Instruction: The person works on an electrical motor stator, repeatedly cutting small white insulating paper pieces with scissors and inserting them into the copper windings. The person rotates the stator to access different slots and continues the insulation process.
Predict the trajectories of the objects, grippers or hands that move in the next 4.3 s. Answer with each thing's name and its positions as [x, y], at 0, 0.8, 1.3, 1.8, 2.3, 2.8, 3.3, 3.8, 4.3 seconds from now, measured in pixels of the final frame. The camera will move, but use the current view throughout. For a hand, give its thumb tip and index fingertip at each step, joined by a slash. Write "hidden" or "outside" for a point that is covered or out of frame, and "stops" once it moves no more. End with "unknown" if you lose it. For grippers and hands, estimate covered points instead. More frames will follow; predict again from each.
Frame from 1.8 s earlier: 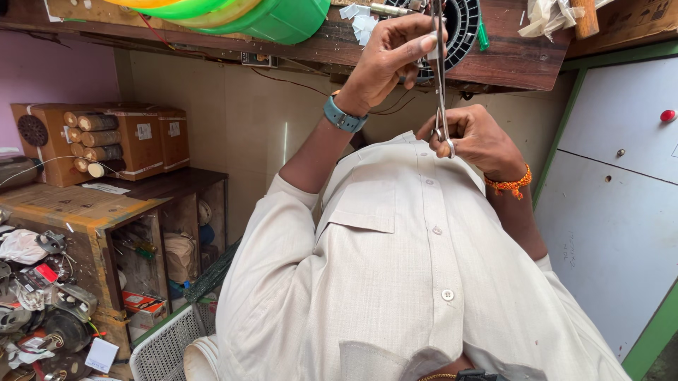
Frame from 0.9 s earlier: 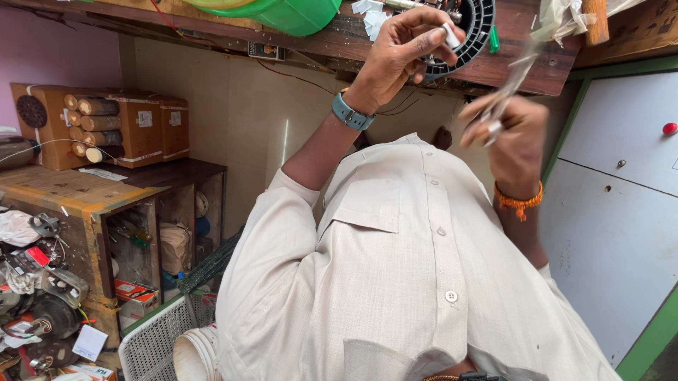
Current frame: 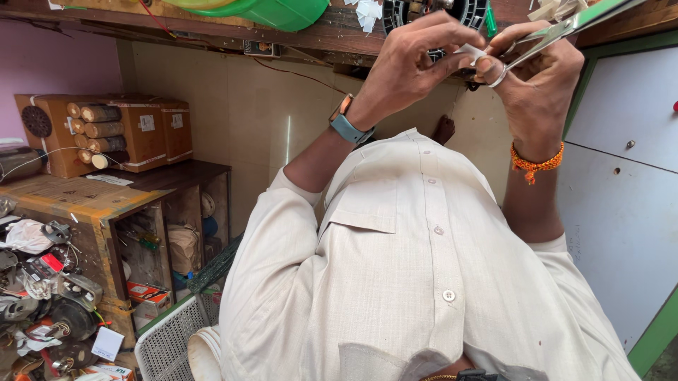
metal scissors: [561, 30] [462, 63] [456, 54] [460, 54] [525, 31] [451, 50] [446, 56] [450, 57] [454, 60]
small white insulating paper piece: [472, 54] [454, 36] [450, 31] [456, 29] outside [453, 13] [446, 22] [446, 23] [458, 23]
left hand: [471, 64]/[481, 36] [449, 27]/[454, 25] [448, 22]/[451, 20] [450, 19]/[455, 19] [429, 10]/[440, 2] [444, 24]/outside [438, 28]/[453, 8] [439, 28]/[450, 7] [443, 29]/[458, 8]
right hand: [475, 62]/[494, 46] [441, 147]/[431, 110] [436, 138]/[427, 106] [435, 134]/[431, 107] [481, 105]/[463, 75] [429, 137]/[415, 102] [418, 140]/[414, 103] [427, 141]/[429, 113] [422, 134]/[431, 114]

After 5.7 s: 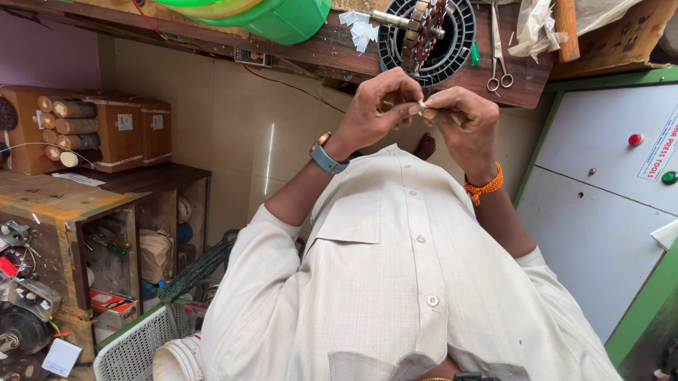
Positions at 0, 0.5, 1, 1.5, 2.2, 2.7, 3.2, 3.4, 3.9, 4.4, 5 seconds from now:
small white insulating paper piece: [422, 106] [421, 84] [431, 110] [421, 111] [416, 37] [419, 33] [432, 32] [432, 32] hidden hidden hidden
motor stator with copper windings and shaft: [423, 29] [423, 29] [423, 29] [423, 29] [414, 26] [418, 23] [426, 31] [427, 31] [442, 29] [473, 38] [467, 36]
left hand: [418, 106]/[415, 101] [416, 89]/[412, 89] [427, 130]/[423, 116] [422, 114]/[408, 115] [415, 55]/[400, 25] [418, 50]/[409, 14] [424, 59]/[412, 20] [425, 58]/[416, 18] [440, 59]/[435, 13] [478, 76]/[461, 18] [471, 66]/[462, 20]
right hand: [425, 108]/[430, 104] [425, 83]/[433, 78] [435, 108]/[442, 107] [422, 115]/[433, 106] [425, 33]/[422, 35] [419, 26]/[430, 28] [434, 35]/[441, 30] [431, 33]/[436, 28] [452, 31]/[454, 28] [494, 51]/[498, 53] [476, 38]/[481, 35]

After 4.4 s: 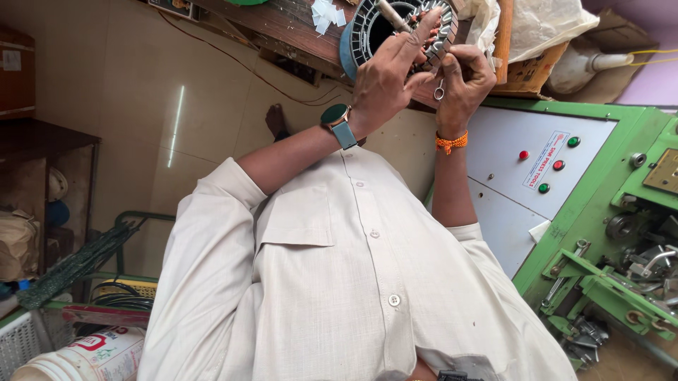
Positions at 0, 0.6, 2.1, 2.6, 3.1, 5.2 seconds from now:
motor stator with copper windings and shaft: [432, 35] [426, 32] [424, 35] [396, 38] [394, 47] [387, 40]
left hand: [431, 75]/[431, 12] [425, 63]/[426, 14] [394, 70]/[418, 48] [383, 43]/[382, 14] [386, 51]/[390, 29] unknown
right hand: [446, 53]/[448, 54] [433, 35]/[437, 34] [411, 61]/[446, 43] [404, 55]/[440, 14] [400, 73]/[419, 35] [389, 66]/[407, 41]

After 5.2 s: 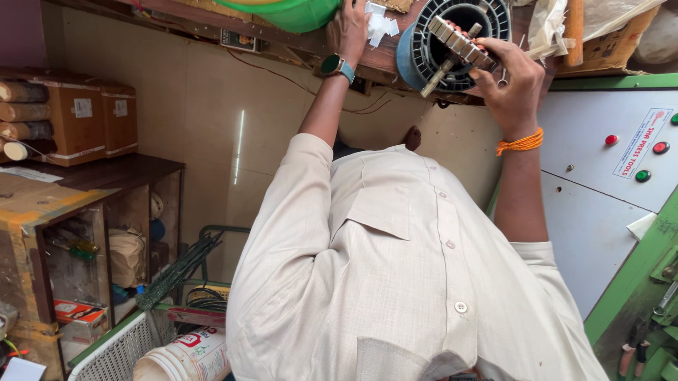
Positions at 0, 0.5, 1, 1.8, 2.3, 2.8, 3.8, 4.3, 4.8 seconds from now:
metal scissors: [504, 72] [504, 72] [504, 72] [504, 72] [504, 72] [504, 72] [504, 72] [504, 72] [510, 48]
small white insulating paper piece: hidden hidden hidden hidden [372, 35] [393, 39] [404, 26] [395, 9] [412, 25]
motor stator with copper windings and shaft: [461, 43] [455, 44] [452, 44] [461, 41] [469, 39] [453, 49] [453, 43] [442, 42] [432, 31]
right hand: [467, 67]/[483, 41] [458, 67]/[476, 41] [456, 66]/[476, 41] [463, 62]/[485, 41] [474, 37]/[485, 56] [516, 85]/[524, 84] [467, 43]/[463, 36] [458, 40]/[452, 35] [501, 79]/[513, 70]

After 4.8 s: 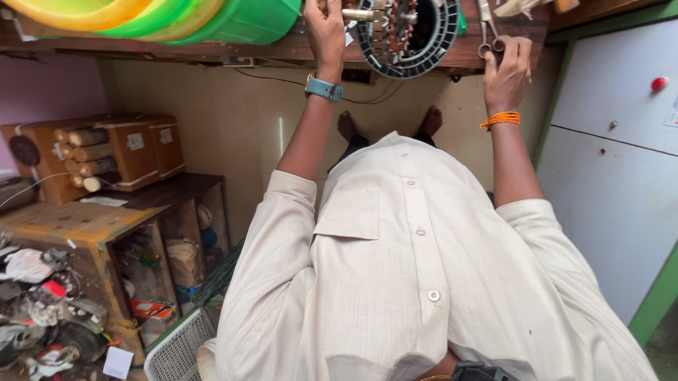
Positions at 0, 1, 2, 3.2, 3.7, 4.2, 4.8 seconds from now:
metal scissors: [485, 15] [405, 82] [392, 78] [409, 83] [497, 12] [475, 16] [500, 30]
small white insulating paper piece: [359, 20] [395, 51] [378, 42] [382, 58] [414, 70] [423, 67] [432, 63]
motor stator with copper windings and shaft: [391, 19] [406, 28] stops
left hand: outside [388, 53]/[384, 39] [371, 42]/[385, 25] [374, 53]/[385, 51] [409, 75]/[413, 32] [432, 73]/[455, 37] [441, 66]/[441, 58]
right hand: [490, 48]/[500, 36] [417, 164]/[389, 131] [401, 152]/[390, 129] [437, 147]/[431, 135] [445, 58]/[447, 31] [445, 63]/[447, 43] [444, 70]/[454, 49]

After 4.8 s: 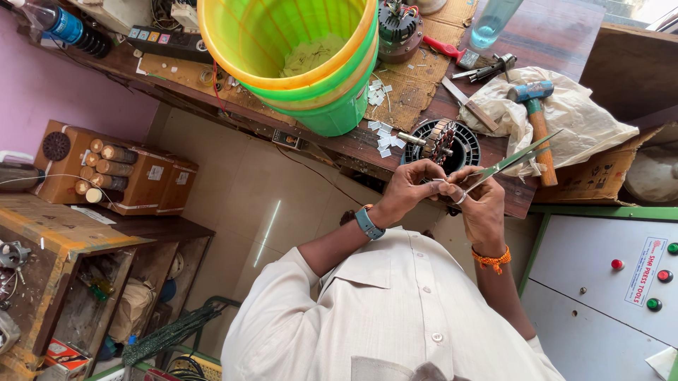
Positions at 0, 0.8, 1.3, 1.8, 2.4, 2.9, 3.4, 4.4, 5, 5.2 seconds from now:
metal scissors: [492, 170] [432, 180] [426, 190] [423, 189] [435, 197] [492, 172] [480, 162] [439, 181] [497, 168] [483, 154]
small white insulating paper piece: [439, 181] [420, 157] [415, 155] [409, 159] [413, 161] [436, 176] [438, 166] [428, 153] [420, 163] [426, 177]
left hand: [445, 185]/[445, 180] [417, 160]/[416, 126] [409, 151]/[421, 148] [402, 156]/[414, 151] [406, 160]/[416, 163] [431, 178]/[436, 169] [435, 162]/[440, 158] [421, 148]/[427, 154] [415, 165]/[416, 160] [421, 177]/[421, 174]
right hand: [447, 188]/[456, 176] [438, 235]/[407, 216] [437, 247]/[410, 228] [432, 253]/[417, 233] [441, 246]/[438, 238] [439, 179]/[453, 168] [440, 188]/[443, 171] [419, 223]/[419, 213] [490, 189]/[508, 180] [480, 172]/[480, 165]

